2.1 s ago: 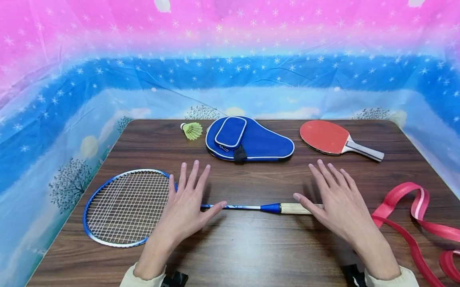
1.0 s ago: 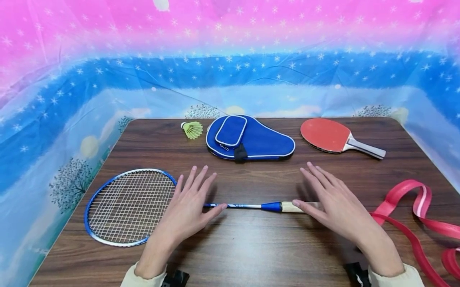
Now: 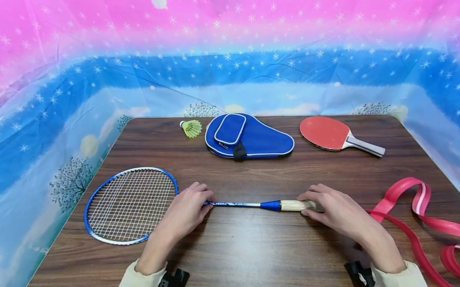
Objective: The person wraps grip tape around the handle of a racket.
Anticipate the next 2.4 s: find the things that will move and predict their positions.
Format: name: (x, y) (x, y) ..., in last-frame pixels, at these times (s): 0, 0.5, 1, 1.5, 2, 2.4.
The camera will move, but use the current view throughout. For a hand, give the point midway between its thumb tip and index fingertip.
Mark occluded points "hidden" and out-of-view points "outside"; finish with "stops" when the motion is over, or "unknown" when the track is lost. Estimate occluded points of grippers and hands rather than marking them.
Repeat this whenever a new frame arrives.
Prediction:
blue and white badminton racket: (206, 203) (206, 202) (196, 172) (179, 176) (172, 177) (162, 180)
left hand: (210, 201) (210, 198) (205, 179) (234, 178) (235, 185) (227, 182)
right hand: (292, 205) (292, 202) (291, 193) (282, 196) (291, 192) (338, 199)

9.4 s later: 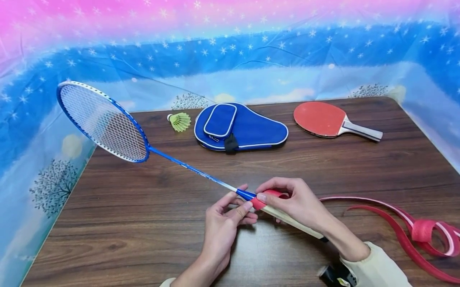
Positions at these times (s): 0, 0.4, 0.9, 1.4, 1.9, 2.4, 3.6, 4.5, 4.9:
blue and white badminton racket: (178, 163) (178, 162) (173, 167) (169, 170) (169, 166) (168, 168) (168, 166) (160, 168) (165, 166)
right hand: (253, 192) (253, 192) (252, 194) (251, 196) (259, 199) (258, 192) stops

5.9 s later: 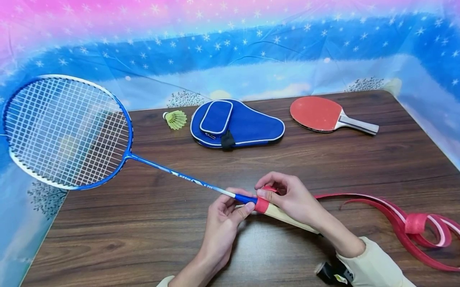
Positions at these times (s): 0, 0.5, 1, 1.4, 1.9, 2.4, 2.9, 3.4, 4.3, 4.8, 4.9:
blue and white badminton racket: (162, 168) (165, 166) (165, 164) (163, 167) (165, 161) (160, 161) (163, 163) (171, 153) (164, 163) stops
right hand: (251, 189) (252, 195) (253, 194) (253, 190) (254, 188) (251, 190) (252, 196) (252, 194) (255, 198) (260, 191) (259, 190)

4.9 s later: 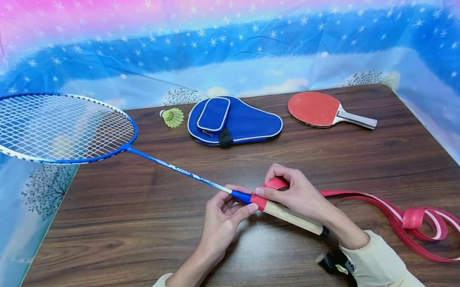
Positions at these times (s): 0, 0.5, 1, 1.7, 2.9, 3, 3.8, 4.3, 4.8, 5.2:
blue and white badminton racket: (162, 162) (153, 165) (153, 163) (146, 172) (149, 170) (147, 173) (147, 171) (154, 159) (148, 164) (155, 163)

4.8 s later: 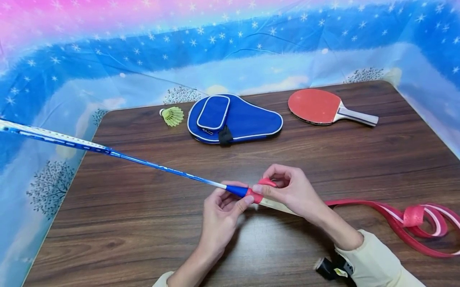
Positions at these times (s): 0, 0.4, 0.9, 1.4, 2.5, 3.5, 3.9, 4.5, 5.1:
red grip tape: (397, 214) (396, 215) (396, 215) (389, 218) (383, 218) stops

